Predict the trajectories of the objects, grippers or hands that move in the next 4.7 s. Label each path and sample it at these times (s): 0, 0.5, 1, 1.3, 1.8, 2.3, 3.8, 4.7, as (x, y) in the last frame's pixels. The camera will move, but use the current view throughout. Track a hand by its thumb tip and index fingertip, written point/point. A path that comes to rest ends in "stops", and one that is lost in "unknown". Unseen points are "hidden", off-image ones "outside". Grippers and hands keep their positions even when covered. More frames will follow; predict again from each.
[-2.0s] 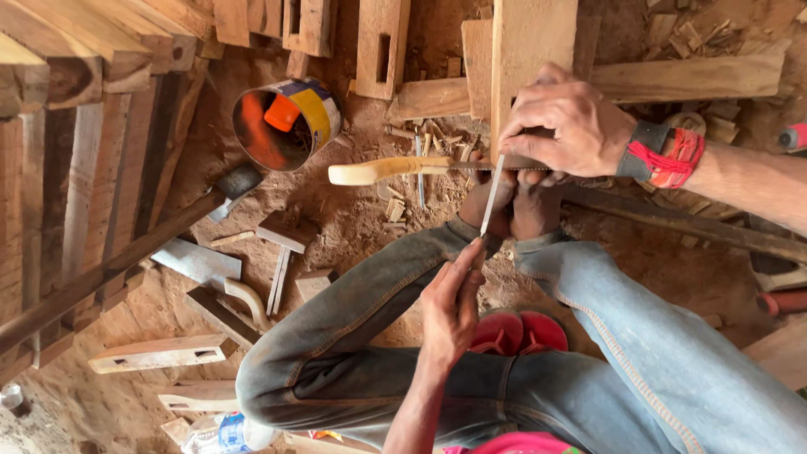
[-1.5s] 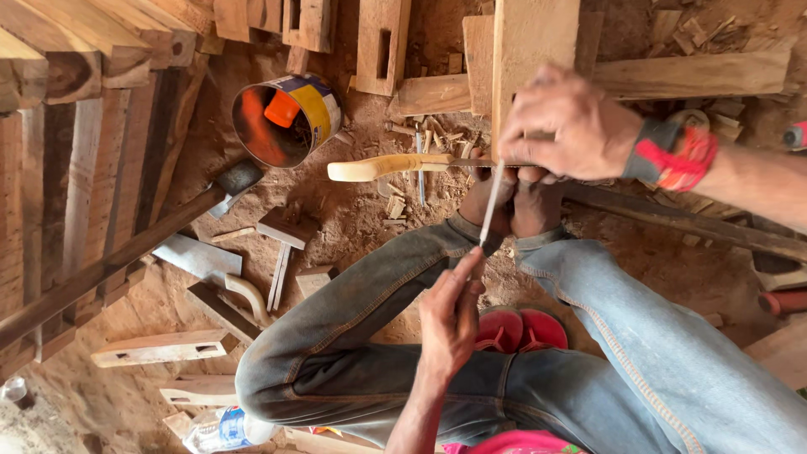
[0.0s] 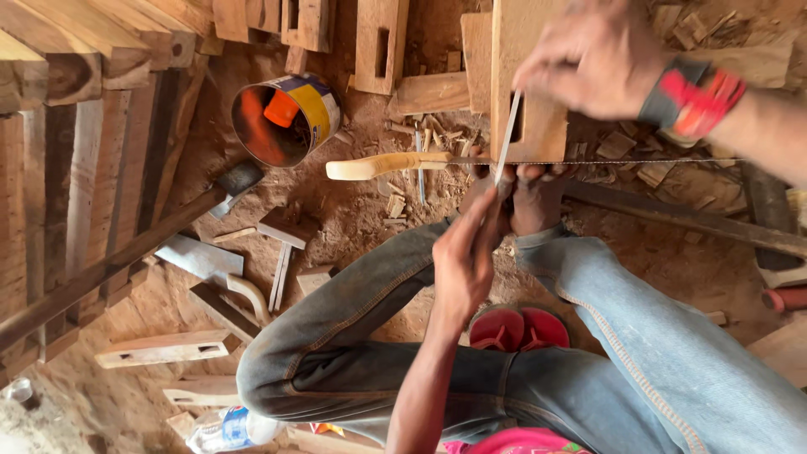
thin metal file: (504, 151) (490, 198) (484, 213) (500, 149) (496, 160) (497, 196) (494, 192) (504, 177)
left hand: (488, 219)/(490, 185) (478, 256)/(481, 224) (470, 278)/(473, 246) (482, 226)/(483, 194) (481, 227)/(482, 197) (483, 256)/(486, 224) (478, 265)/(480, 230) (487, 247)/(490, 213)
right hand: (522, 80)/(528, 79) (511, 130)/(516, 126) (500, 160)/(504, 154) (518, 83)/(526, 76) (509, 95)/(518, 89) (511, 130)/(518, 124) (513, 120)/(523, 119) (524, 104)/(534, 101)

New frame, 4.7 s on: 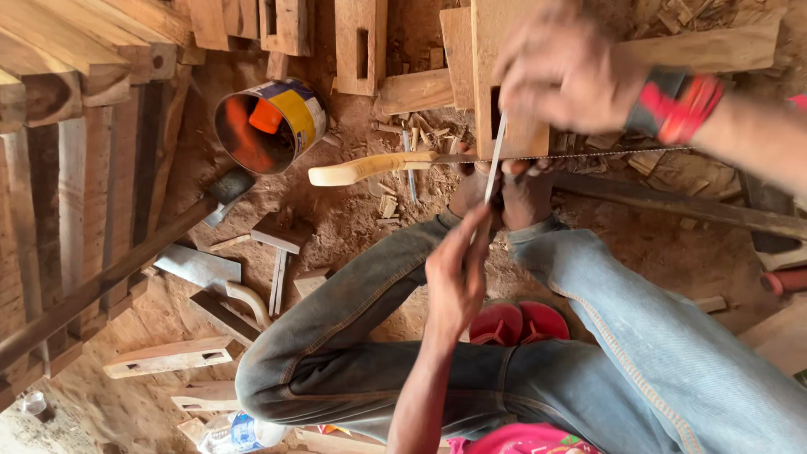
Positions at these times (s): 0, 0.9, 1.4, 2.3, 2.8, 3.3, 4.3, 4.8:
thin metal file: (493, 173) (487, 200) (513, 154) (499, 186) (497, 208) (497, 210) (511, 151) (517, 141)
left hand: (479, 244)/(481, 210) (476, 266)/(476, 235) (501, 243)/(496, 209) (490, 246)/(489, 216) (486, 266)/(486, 237) (487, 269)/(488, 240) (497, 230)/(496, 200) (501, 221)/(502, 191)
right hand: (509, 98)/(519, 94) (513, 132)/(524, 131) unknown

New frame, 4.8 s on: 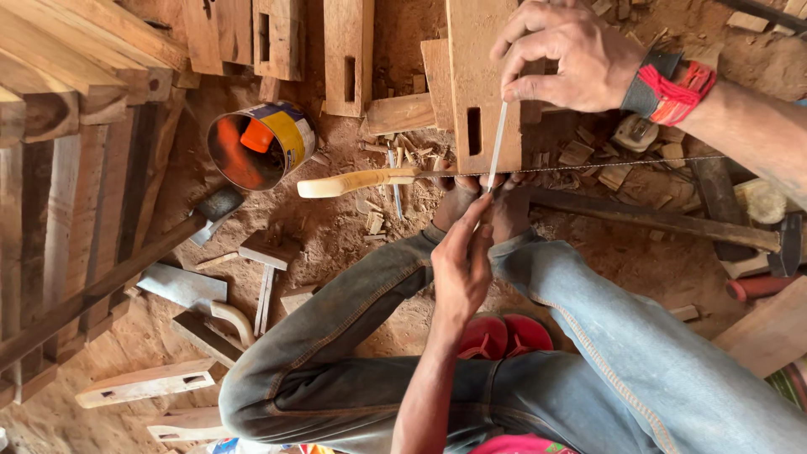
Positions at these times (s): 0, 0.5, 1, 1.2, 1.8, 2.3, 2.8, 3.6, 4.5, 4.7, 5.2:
thin metal file: (496, 159) (497, 168) (488, 202) (494, 155) (492, 167) (500, 164) (496, 190) (497, 166) (488, 216) (496, 158) (490, 198)
left hand: (483, 234)/(483, 205) (486, 239)/(486, 210) (478, 262)/(479, 233) (480, 229)/(479, 199) (480, 237)/(479, 207) (488, 236)/(488, 207) (487, 253)/(488, 225) (487, 240)/(486, 211) (480, 273)/(479, 241) (488, 229)/(485, 199) (485, 258)/(485, 229)
right hand: (509, 101)/(520, 96) (508, 109)/(518, 105) (499, 139)/(506, 136) (508, 94)/(518, 90) (504, 107)/(513, 101) (508, 109)/(519, 104) (505, 133)/(516, 129) (507, 109)/(518, 103) (501, 157)/(507, 153) (504, 100)/(512, 97) (498, 139)/(503, 137)

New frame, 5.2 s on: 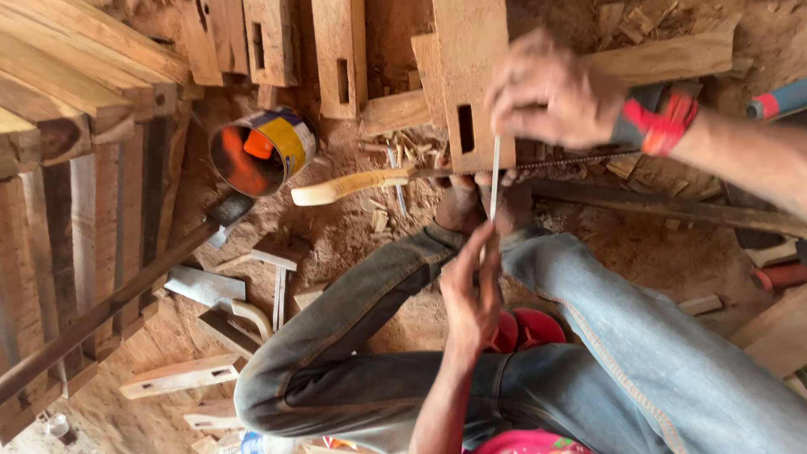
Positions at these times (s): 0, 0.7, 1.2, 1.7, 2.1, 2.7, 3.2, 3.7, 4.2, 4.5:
thin metal file: (494, 192) (488, 172) (486, 199) (487, 217) (487, 178) (482, 197) (491, 152) (490, 163) (487, 198) (482, 178)
left hand: (491, 252)/(490, 223) (485, 239)/(482, 210) (482, 258)/(478, 228) (481, 275)/(479, 244) (482, 246)/(478, 216) (479, 265)/(474, 233) (485, 229)/(481, 200) (483, 237)/(480, 208) (482, 256)/(481, 228) (477, 251)/(474, 220)
right hand: (500, 131)/(505, 127) (500, 115)/(504, 110) (496, 136)/(501, 131) (495, 158)/(500, 153) (500, 113)/(508, 107) (495, 136)/(502, 130) (498, 93)/(505, 88) (497, 107)/(503, 102) (500, 135)/(506, 130) (492, 113)/(500, 113)

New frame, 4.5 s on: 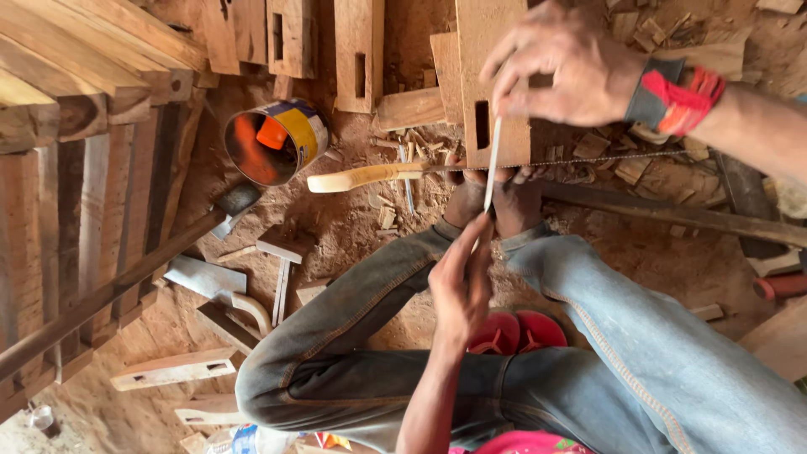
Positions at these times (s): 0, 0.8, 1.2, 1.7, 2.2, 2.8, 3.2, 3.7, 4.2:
thin metal file: (490, 178) (489, 222) (496, 172) (502, 155) (498, 173) (494, 174) (478, 221) (479, 194) (492, 163)
left hand: (483, 250)/(481, 220) (479, 277)/(480, 249) (485, 244)/(483, 213) (491, 228)/(489, 198) (490, 238)/(488, 211) (485, 237)/(484, 209) (471, 279)/(470, 250) (472, 261)/(470, 232) (479, 237)/(478, 208)
right hand: (503, 115)/(511, 115) (503, 160)/(508, 156) (509, 110)/(518, 107) (514, 91)/(521, 90) (508, 110)/(514, 110) (507, 111)/(512, 111) (496, 157)/(501, 153) (497, 129)/(504, 122) (505, 100)/(512, 96)

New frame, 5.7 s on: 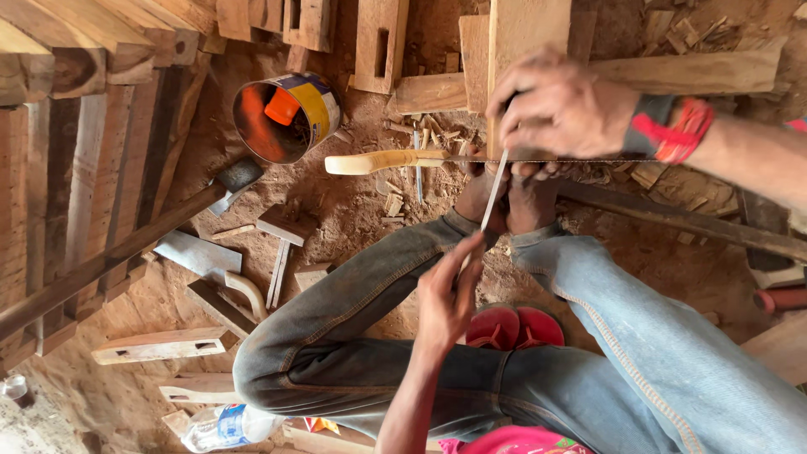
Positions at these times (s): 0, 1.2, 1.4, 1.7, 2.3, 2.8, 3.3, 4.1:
thin metal file: (490, 203) (490, 209) (509, 145) (485, 215) (483, 209) (492, 173) (504, 144) (484, 212)
left hand: (476, 258)/(478, 230) (473, 264)/(475, 235) (489, 219)/(492, 191) (470, 274)/(472, 245) (470, 267)/(470, 239) (480, 245)/(479, 214) (487, 222)/(486, 192) (472, 271)/(471, 242)
right hand: (511, 142)/(517, 138) (513, 148)/(517, 144) (526, 81)/(532, 82) (514, 156)/(519, 148) (512, 146)/(516, 142) (514, 103)/(520, 99) (521, 80)/(529, 76) (510, 150)/(512, 148)

